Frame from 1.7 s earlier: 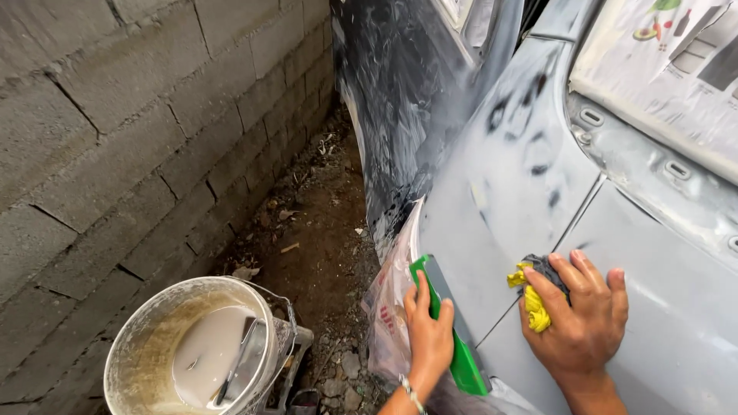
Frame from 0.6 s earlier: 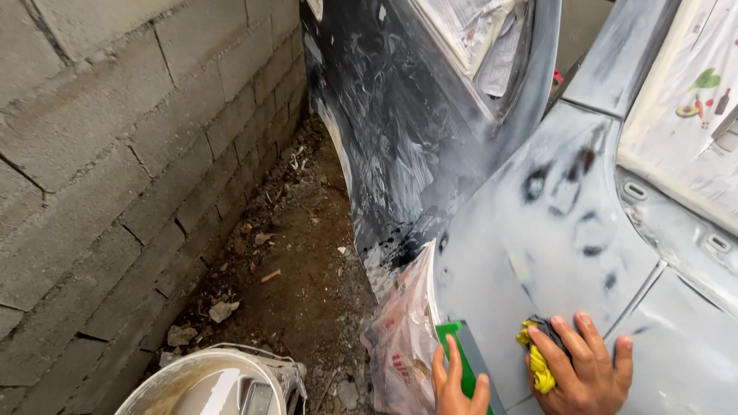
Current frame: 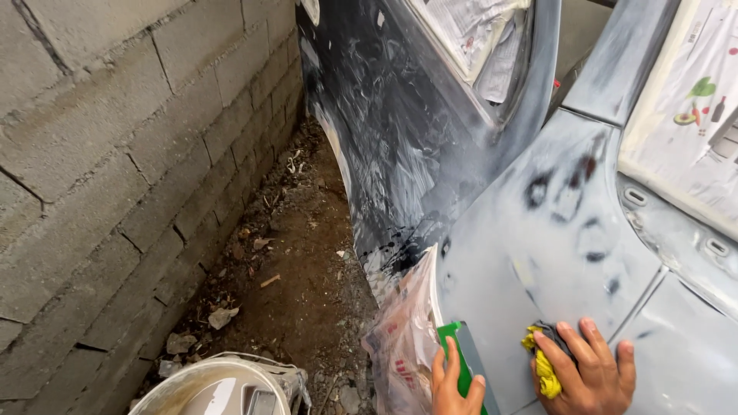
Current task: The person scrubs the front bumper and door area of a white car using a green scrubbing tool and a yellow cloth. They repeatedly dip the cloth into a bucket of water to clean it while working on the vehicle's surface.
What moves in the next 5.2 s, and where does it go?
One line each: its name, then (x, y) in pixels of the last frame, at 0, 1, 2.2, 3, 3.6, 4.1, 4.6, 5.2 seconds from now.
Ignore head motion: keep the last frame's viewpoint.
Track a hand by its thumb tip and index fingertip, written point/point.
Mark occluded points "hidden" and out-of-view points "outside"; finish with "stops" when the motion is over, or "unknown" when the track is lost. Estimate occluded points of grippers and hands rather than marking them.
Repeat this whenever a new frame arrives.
green sanding block: (469, 378) (476, 377) (484, 373) (505, 413) (519, 372) (496, 408) outside outside
yellow and gray cloth: (547, 357) (537, 346) (538, 351) (562, 364) (622, 388) (620, 394) (617, 393) (610, 387)
left hand: (476, 370)/(445, 330) (485, 374)/(452, 332) (496, 363)/(454, 322) (521, 410)/(490, 366) (540, 392)/(536, 352) outside/(505, 380) outside/(488, 389) outside/(473, 384)
right hand: (538, 348)/(544, 330) (529, 338)/(533, 323) (534, 345)/(533, 333) (554, 358)/(554, 343) (608, 385)/(616, 373) (605, 380)/(617, 369) (602, 382)/(611, 372) (596, 383)/(603, 369)

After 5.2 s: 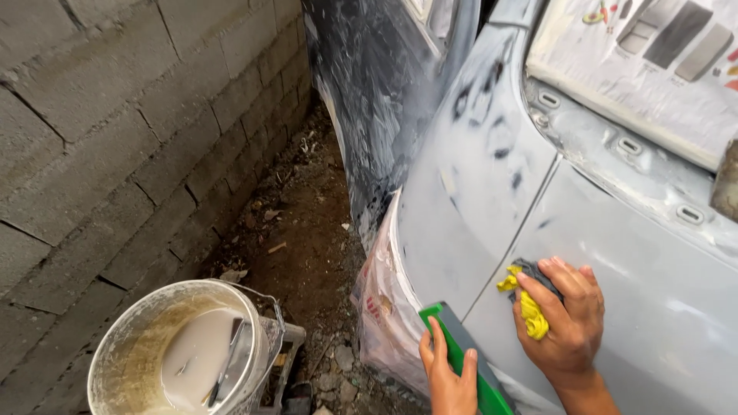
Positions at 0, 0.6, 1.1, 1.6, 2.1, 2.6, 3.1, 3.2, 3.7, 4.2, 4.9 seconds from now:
green sanding block: (466, 363) (459, 349) (462, 302) (480, 229) (477, 212) (489, 185) (479, 158) (491, 170) (447, 205) (423, 218) (472, 195)
yellow and gray cloth: (528, 296) (521, 298) (526, 304) (528, 294) (523, 279) (537, 227) (539, 225) (543, 222) (507, 197) (456, 56) (545, 261)
left hand: (477, 361)/(434, 322) (463, 344)/(420, 309) (488, 306)/(472, 260) (508, 251)/(505, 199) (508, 222)/(505, 167) (518, 208)/(515, 154) (511, 168)/(514, 109) (514, 189)/(519, 132) (467, 203)/(451, 155) (429, 198)/(408, 168) (502, 217)/(494, 174)
right hand: (519, 296)/(521, 278) (516, 302)/(515, 285) (519, 295)/(522, 279) (518, 289)/(523, 274) (513, 268)/(520, 251) (524, 227)/(536, 202) (532, 224)/(542, 200) (532, 222)/(542, 198) (491, 189)/(511, 177) (454, 63)/(463, 50) (538, 254)/(547, 232)

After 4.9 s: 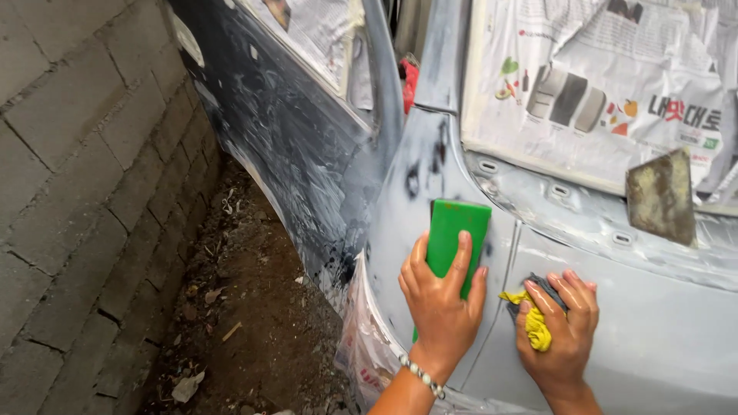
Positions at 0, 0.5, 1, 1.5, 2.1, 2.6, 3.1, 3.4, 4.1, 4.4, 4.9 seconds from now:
green sanding block: (451, 267) (468, 301) (450, 278) (459, 265) (460, 289) (434, 333) (425, 342) (418, 335) (459, 264) (468, 276) (462, 292)
yellow and gray cloth: (534, 312) (530, 313) (520, 309) (517, 305) (517, 314) (470, 265) (437, 257) (439, 288) (522, 308) stops
left hand: (485, 281)/(468, 244) (495, 298)/(482, 259) (478, 290)/(464, 253) (495, 266)/(475, 227) (492, 286)/(473, 247) (446, 326)/(418, 290) (432, 332)/(394, 297) (428, 323)/(391, 290) (494, 280)/(472, 236) (497, 284)/(478, 240) (492, 300)/(479, 258)
right hand: (523, 304)/(528, 285) (521, 294)/(527, 277) (510, 300)/(514, 282) (507, 299)/(513, 282) (509, 299)/(515, 279) (459, 253)/(464, 217) (428, 245)/(429, 213) (442, 279)/(429, 245) (514, 299)/(525, 274) (514, 300)/(524, 272) (515, 293)/(525, 269)

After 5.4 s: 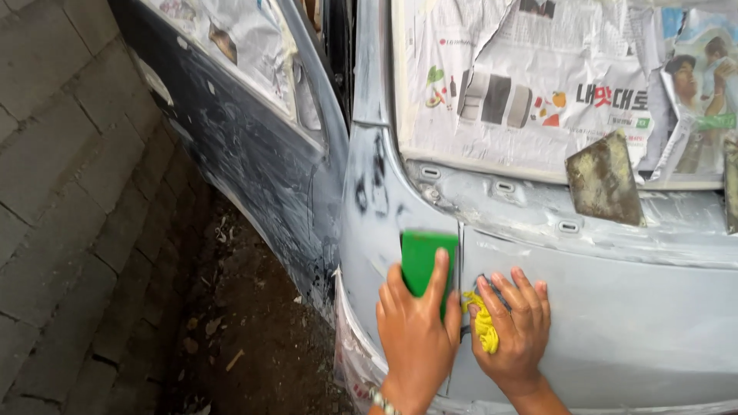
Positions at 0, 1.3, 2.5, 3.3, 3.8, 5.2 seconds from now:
green sanding block: (426, 294) (380, 365) (400, 344) (394, 374) (387, 381) (391, 275)
yellow and gray cloth: (481, 319) (337, 236) (346, 255) hidden hidden (395, 222)
left hand: (457, 304)/(446, 258) (373, 342)/(338, 315) (380, 323)/(350, 313) (386, 365)/(360, 353) (370, 367)/(349, 355) (410, 253)/(366, 225)
right hand: (474, 311)/(480, 286) (342, 230)/(349, 217) (352, 243)/(353, 225) (382, 324)/(377, 309) (381, 335)/(377, 315) (383, 228)/(386, 204)

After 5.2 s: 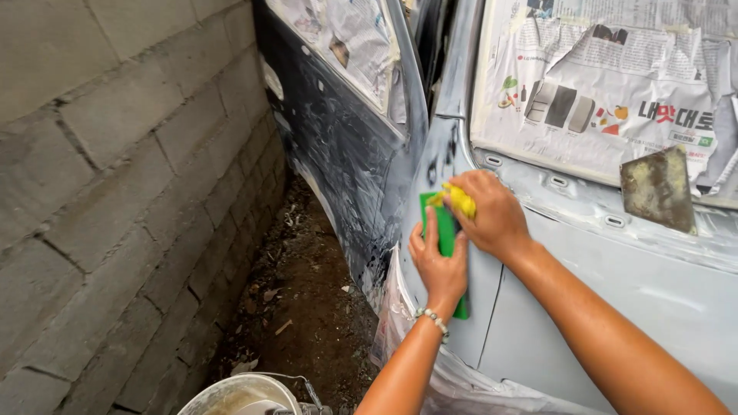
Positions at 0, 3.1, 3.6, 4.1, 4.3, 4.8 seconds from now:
green sanding block: (445, 254) hidden hidden (363, 347) (417, 335) (471, 352)
yellow and gray cloth: (458, 201) hidden hidden (388, 315) (490, 229) (581, 267)

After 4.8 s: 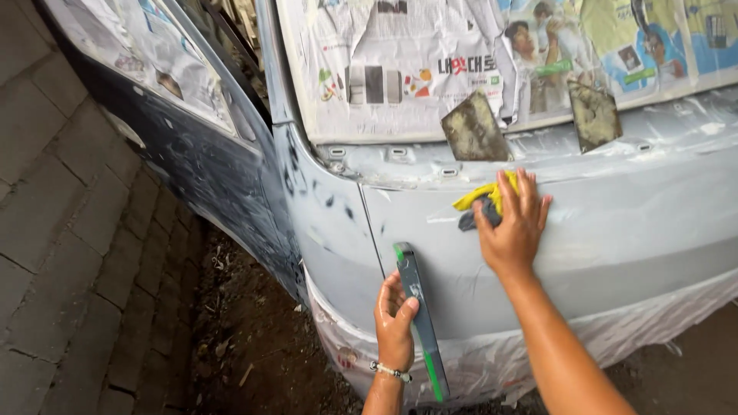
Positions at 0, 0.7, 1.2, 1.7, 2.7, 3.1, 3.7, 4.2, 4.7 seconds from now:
green sanding block: (421, 322) (486, 281) (497, 262) (470, 262) (419, 305) (437, 320) (461, 310) (474, 317) (460, 329)
yellow and gray cloth: (484, 203) (437, 244) (447, 217) (391, 189) (384, 197) (388, 200) (403, 203) (401, 217) (398, 220)
left hand: (414, 297)/(401, 271) (503, 268)/(456, 240) (467, 257)/(450, 214) (405, 213)/(396, 182) (397, 211)/(389, 173) (406, 224)/(403, 180) (429, 232)/(423, 189) (424, 234)/(418, 209) (424, 239)/(415, 211)
right hand: (465, 209)/(486, 177) (502, 275)/(504, 250) (474, 249)/(508, 211) (444, 248)/(471, 217) (397, 303)/(401, 284) (410, 323)/(395, 308) (441, 331)/(411, 323) (446, 331)/(414, 323) (437, 350)/(410, 342)

